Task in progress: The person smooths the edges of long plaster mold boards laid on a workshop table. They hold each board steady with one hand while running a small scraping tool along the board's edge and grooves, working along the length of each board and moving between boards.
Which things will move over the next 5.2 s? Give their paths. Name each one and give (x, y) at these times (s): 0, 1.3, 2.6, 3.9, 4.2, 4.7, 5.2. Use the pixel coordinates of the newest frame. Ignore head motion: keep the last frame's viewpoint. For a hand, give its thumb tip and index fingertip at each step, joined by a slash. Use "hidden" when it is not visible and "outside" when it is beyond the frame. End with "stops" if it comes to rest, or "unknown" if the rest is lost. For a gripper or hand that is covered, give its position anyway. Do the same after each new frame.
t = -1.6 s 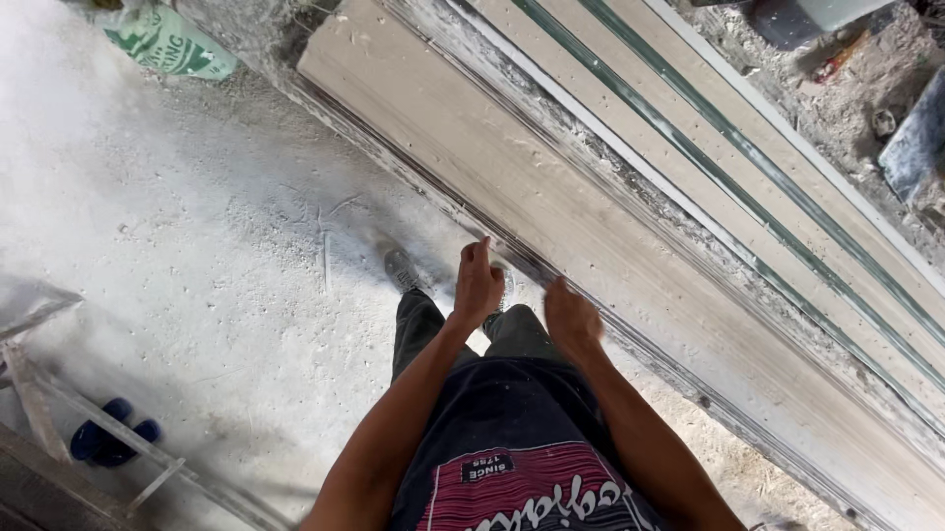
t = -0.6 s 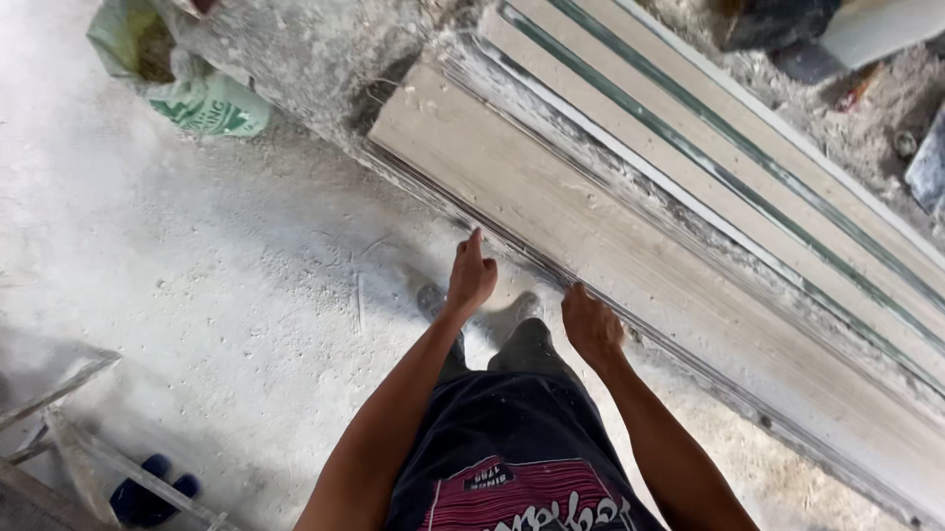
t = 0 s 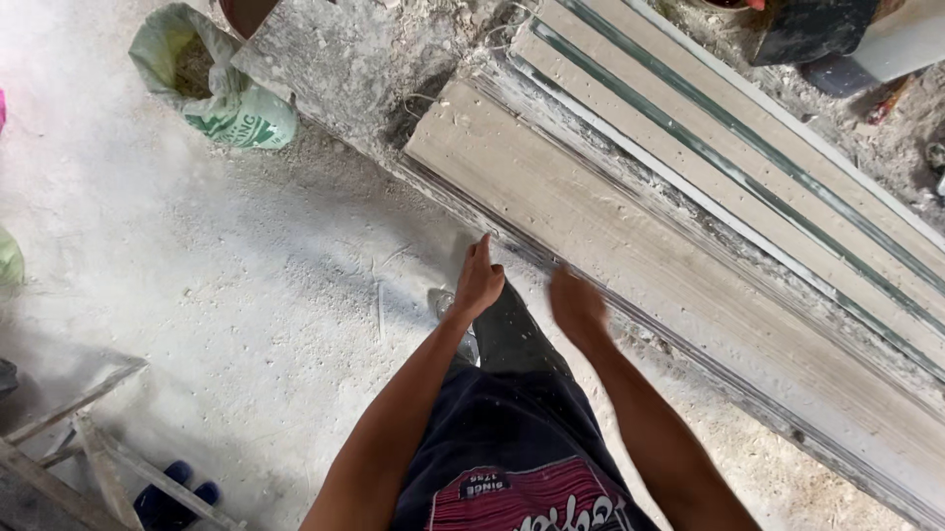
small metal scraping tool: (563, 268) (410, 210) (557, 192) (486, 141) (450, 126) (470, 113) (531, 130)
left hand: (497, 261)/(486, 227) (414, 215)/(405, 193) (460, 158)/(442, 124) (483, 195)/(442, 129) (480, 200)/(440, 134) (476, 201)/(440, 134) (483, 204)/(444, 140)
right hand: (557, 264)/(558, 286) (399, 170)/(415, 168) (534, 171)/(534, 164) (486, 147)/(486, 145) (463, 137)/(472, 146) (480, 113)/(491, 125) (530, 150)/(505, 133)

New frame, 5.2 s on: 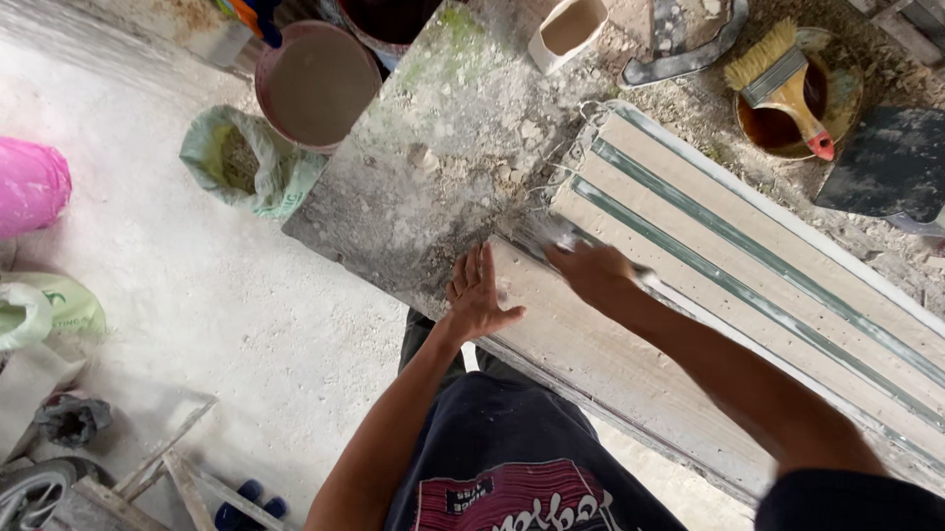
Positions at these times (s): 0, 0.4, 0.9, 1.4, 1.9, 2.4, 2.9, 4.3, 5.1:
small metal scraping tool: (573, 248) (594, 261) (580, 262) (544, 217) (524, 214) (483, 195) (464, 201) (517, 246) (509, 238)
left hand: (524, 313)/(484, 245) (524, 309)/(486, 241) (524, 312)/(487, 244) (527, 312)/(492, 244) (527, 312)/(493, 244) (529, 309)/(489, 242) (527, 306)/(483, 240) (509, 307)/(474, 241) (505, 301)/(472, 239)
right hand: (572, 269)/(546, 249) (588, 276)/(565, 252) (572, 279)/(568, 247) (541, 237)/(545, 210) (533, 233)/(522, 198) (489, 210)/(482, 192) (477, 218)/(461, 197) (501, 246)/(501, 239) (524, 248)/(531, 245)

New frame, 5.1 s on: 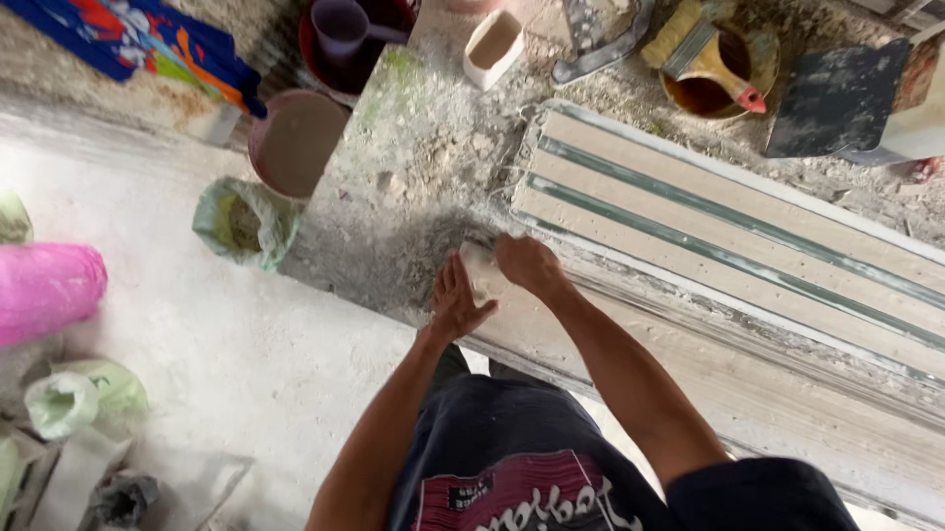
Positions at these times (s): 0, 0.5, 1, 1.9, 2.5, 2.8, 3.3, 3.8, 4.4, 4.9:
small metal scraping tool: (490, 243) (578, 279) (533, 346) (687, 366) (578, 316) (708, 364) (630, 329) (801, 396) (689, 354) (933, 457)
left hand: (497, 304)/(455, 250) (492, 265)/(478, 243) (441, 275)/(434, 268) (412, 273)/(420, 246) (453, 283)/(462, 261) (484, 333)/(495, 294) (481, 353)/(487, 285) (488, 356)/(494, 288) (555, 375)/(560, 305) (644, 423)/(651, 351)
right hand: (505, 250)/(513, 246) (581, 289)/(592, 288) (538, 296)/(529, 298) (737, 355)/(725, 353) (625, 313)/(612, 309) (760, 358)/(737, 348) (716, 333)/(709, 338) (859, 395)/(840, 383) (744, 341)/(734, 341) outside

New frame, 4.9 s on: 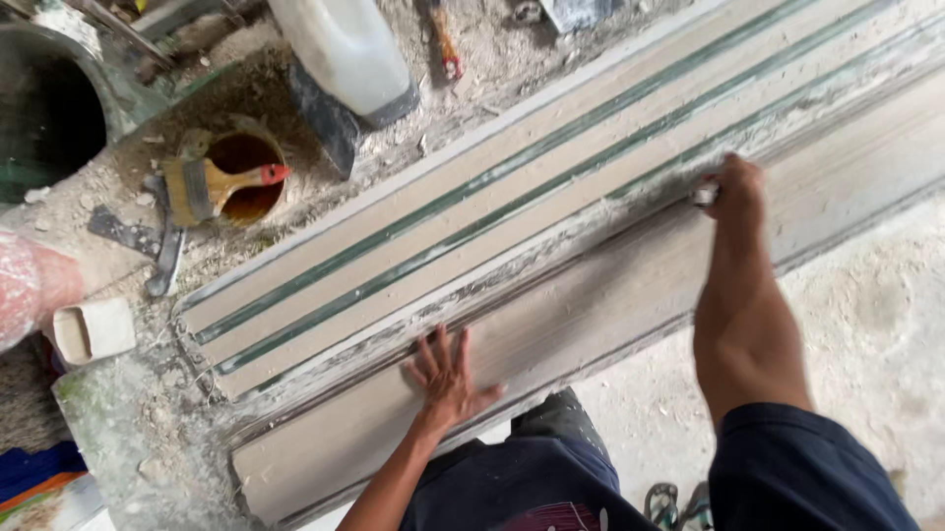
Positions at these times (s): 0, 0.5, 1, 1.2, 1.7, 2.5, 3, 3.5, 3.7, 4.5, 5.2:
small metal scraping tool: (710, 190) (526, 285) (515, 286) (493, 300) (704, 195) (680, 204) (627, 224) (742, 173) (830, 127) (768, 168) (716, 181)
left hand: (503, 389)/(462, 328) (491, 394)/(452, 333) (496, 378)/(454, 322) (495, 375)/(449, 328) (581, 342)/(538, 283) (601, 337)/(558, 277) (612, 323)/(566, 269) (647, 311)/(602, 254) (690, 289)/(649, 229) (724, 276)/(671, 222) (733, 253)/(680, 201)
right hand: (733, 137)/(719, 148) (562, 245)/(555, 253) (559, 239)/(563, 240) (509, 264)/(527, 267) (726, 146)/(721, 153) (730, 155)/(708, 164) (678, 163)/(687, 169) (742, 151)/(750, 140) (845, 74)/(834, 89) (816, 120)/(802, 134) (763, 121)/(778, 130)

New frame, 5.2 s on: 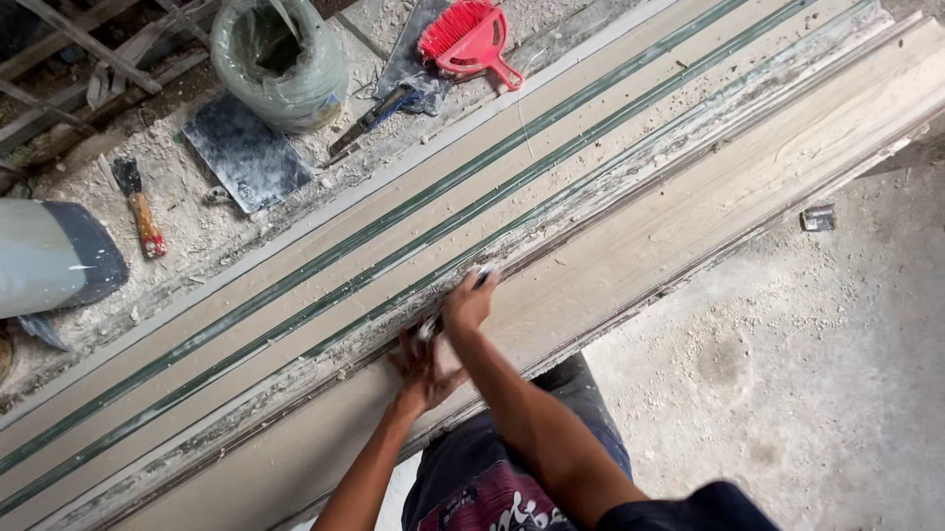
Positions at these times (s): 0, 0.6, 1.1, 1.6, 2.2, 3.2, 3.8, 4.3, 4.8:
small metal scraping tool: (449, 310) (722, 139) (699, 153) (659, 173) (566, 238) (630, 181) (872, 40) (860, 57) (863, 41)
left hand: (473, 372)/(436, 320) (589, 293)/(544, 246) (619, 289)/(570, 240) (620, 279)/(578, 225) (578, 299)/(522, 258) (582, 296)/(527, 257) (687, 241)/(628, 203) (672, 251)/(615, 212) (669, 243)/(616, 204)
right hand: (480, 258)/(507, 258) (722, 99)/(719, 110) (728, 112)/(721, 121) (678, 131)/(669, 137) (616, 167)/(615, 173) (665, 139)/(658, 146) (876, 3)/(855, 9) (849, 42)/(826, 54) (861, 14)/(829, 43)

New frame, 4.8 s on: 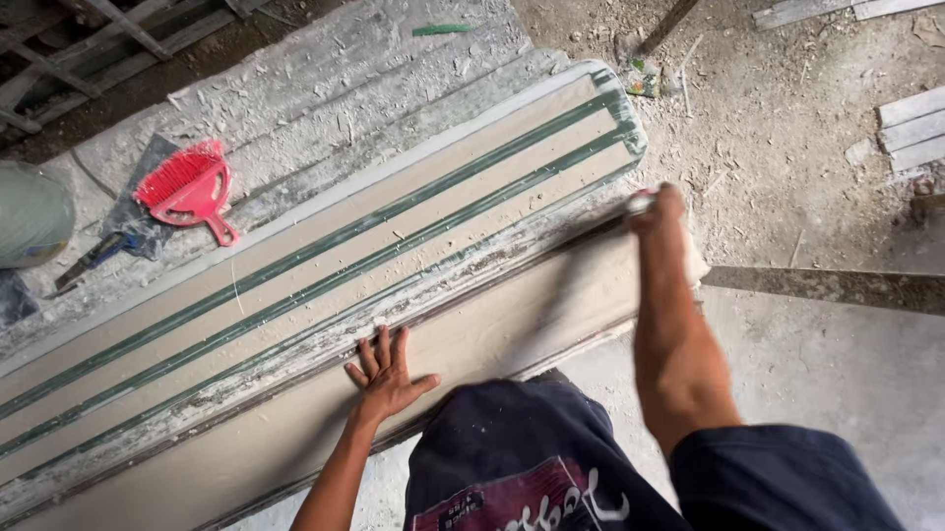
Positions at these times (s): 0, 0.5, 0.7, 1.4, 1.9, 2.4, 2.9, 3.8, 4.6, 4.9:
small metal scraping tool: (645, 202) (644, 209) (515, 268) (761, 274) (677, 308) (685, 302) (705, 335) (584, 247) (620, 198) (751, 165)
left hand: (437, 381)/(401, 331) (437, 383)/(402, 333) (435, 382)/(401, 332) (440, 381)/(406, 330) (436, 386)/(399, 331) (435, 385)/(399, 329) (433, 387)/(397, 331) (439, 363)/(400, 321) (510, 323)/(451, 297) (506, 321)/(448, 295)
right hand: (642, 176)/(619, 196) (651, 174)/(636, 185) (571, 205)/(587, 212) (740, 248)/(755, 240) (668, 318)/(675, 316) (686, 306)/(693, 311) (715, 321)/(696, 318) (558, 252)/(541, 236) (655, 196)/(628, 198) (720, 183)/(730, 182)

